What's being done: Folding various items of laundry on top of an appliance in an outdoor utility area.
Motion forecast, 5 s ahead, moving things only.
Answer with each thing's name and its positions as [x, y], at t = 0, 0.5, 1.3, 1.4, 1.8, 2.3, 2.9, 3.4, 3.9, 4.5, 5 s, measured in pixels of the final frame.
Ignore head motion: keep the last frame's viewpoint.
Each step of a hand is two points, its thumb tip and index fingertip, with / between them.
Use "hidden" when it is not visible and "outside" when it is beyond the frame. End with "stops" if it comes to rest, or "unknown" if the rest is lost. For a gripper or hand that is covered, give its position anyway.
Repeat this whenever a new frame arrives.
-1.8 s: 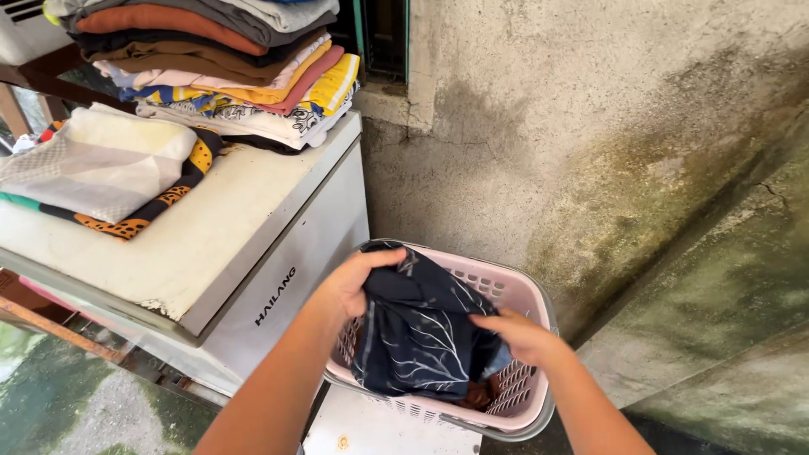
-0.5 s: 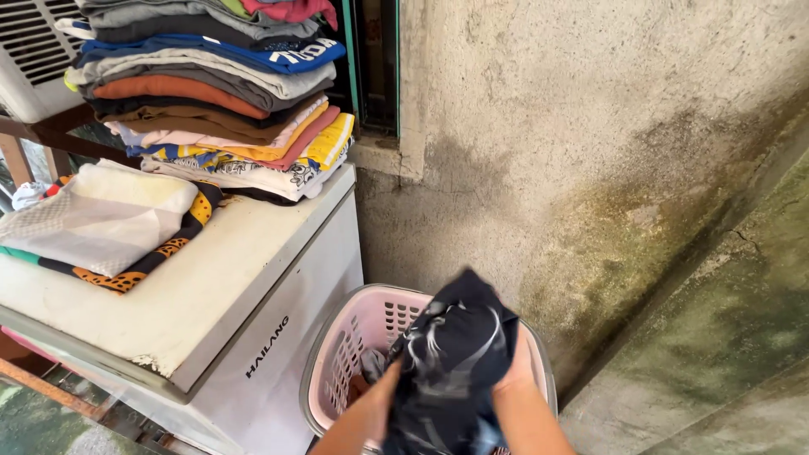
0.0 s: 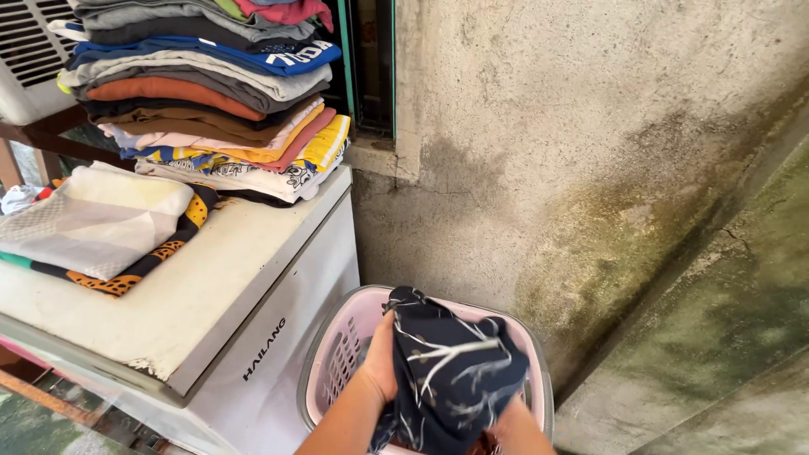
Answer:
navy cloth with white branch print: [453, 369] [452, 358] [442, 322] [439, 311] [433, 329] [447, 306] [470, 156] [488, 155] [453, 218] [458, 189] [462, 169]
left hand: [399, 309]/[441, 322] [400, 305]/[434, 316] [346, 354]/[348, 342] [346, 341]/[347, 328] [345, 320]/[334, 313] [335, 273]/[340, 271] [338, 234]/[337, 221] [341, 239]/[334, 220] [329, 169]/[315, 164] [298, 133]/[309, 114] [337, 114]/[326, 104]
right hand: [516, 327]/[474, 331] [484, 319]/[463, 328] [507, 355]/[517, 344] [511, 338]/[526, 332] [516, 327]/[517, 322] [540, 366]/[535, 340] [606, 262]/[600, 239] [613, 267]/[616, 254] [657, 199]/[667, 199] [673, 149]/[678, 133] [634, 111]/[637, 101]

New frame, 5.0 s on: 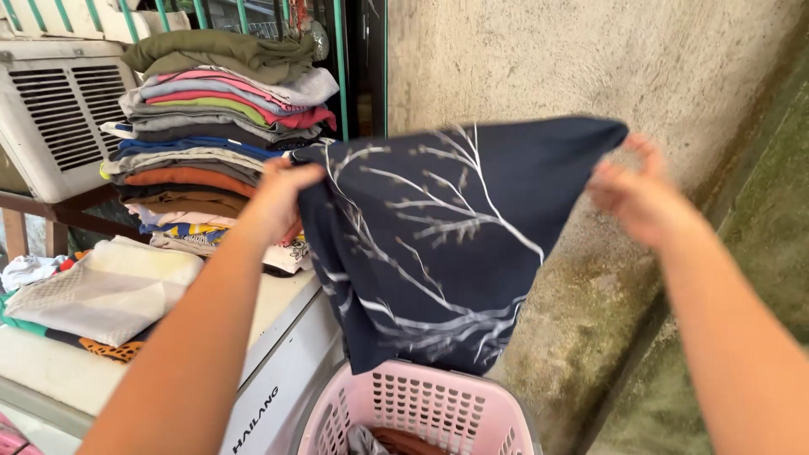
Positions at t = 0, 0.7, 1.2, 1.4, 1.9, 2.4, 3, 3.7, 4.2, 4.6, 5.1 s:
navy cloth with white branch print: [436, 234] [451, 297] [463, 375] [466, 285] [429, 398] [441, 266] [445, 322] [460, 395] [454, 389] [452, 300] [440, 339]
left hand: [321, 187]/[311, 177] [346, 231]/[354, 232] [344, 253]/[343, 249] [349, 184]/[354, 180] [317, 301]/[331, 294] [293, 184]/[303, 170] [321, 212]/[336, 206] [351, 411]/[359, 404] [342, 393]/[357, 388] [340, 262]/[340, 238] [298, 259]/[306, 251]
right hand: [581, 184]/[583, 174] [553, 248]/[546, 255] [564, 281]/[564, 281] [609, 209]/[614, 221] [577, 291]/[570, 292] [599, 201]/[600, 183] [588, 249]/[577, 244] [618, 439]/[608, 428] [605, 438]/[594, 430] [588, 289]/[570, 266] [592, 267]/[583, 267]

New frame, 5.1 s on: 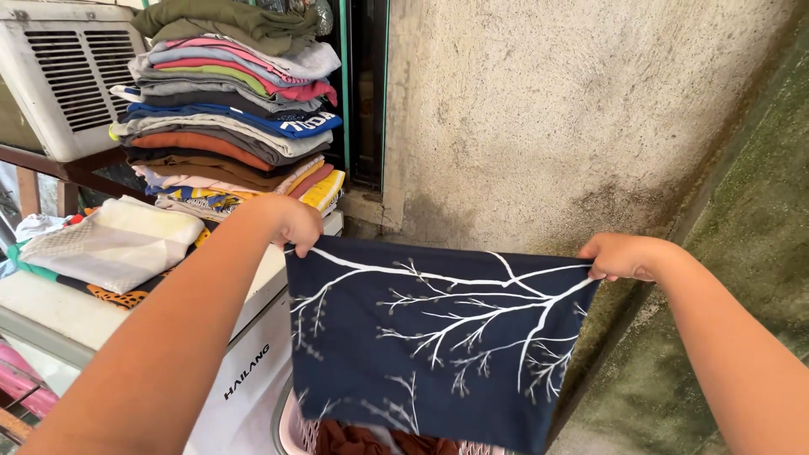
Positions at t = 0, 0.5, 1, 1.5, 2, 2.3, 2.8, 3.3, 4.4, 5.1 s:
navy cloth with white branch print: [436, 339] [443, 270] [439, 298] [392, 292] [363, 290] [364, 278] [339, 315] [350, 305] [450, 324] [379, 285]
left hand: [302, 252]/[310, 245] [309, 171]/[319, 170] [366, 108]/[390, 125] [369, 142]/[378, 149] [300, 166]/[320, 177] [318, 284]/[293, 282] [294, 226]/[282, 178] [363, 204]/[346, 206] [333, 296]/[405, 329] [319, 229]/[305, 207]
right hand: [591, 277]/[583, 277] [605, 205]/[595, 212] [537, 125]/[510, 144] [384, 158]/[383, 165] [363, 151]/[370, 160] [384, 154]/[395, 160] [386, 196]/[387, 194] [368, 302]/[364, 279] [472, 244]/[461, 256] [469, 226]/[458, 230]

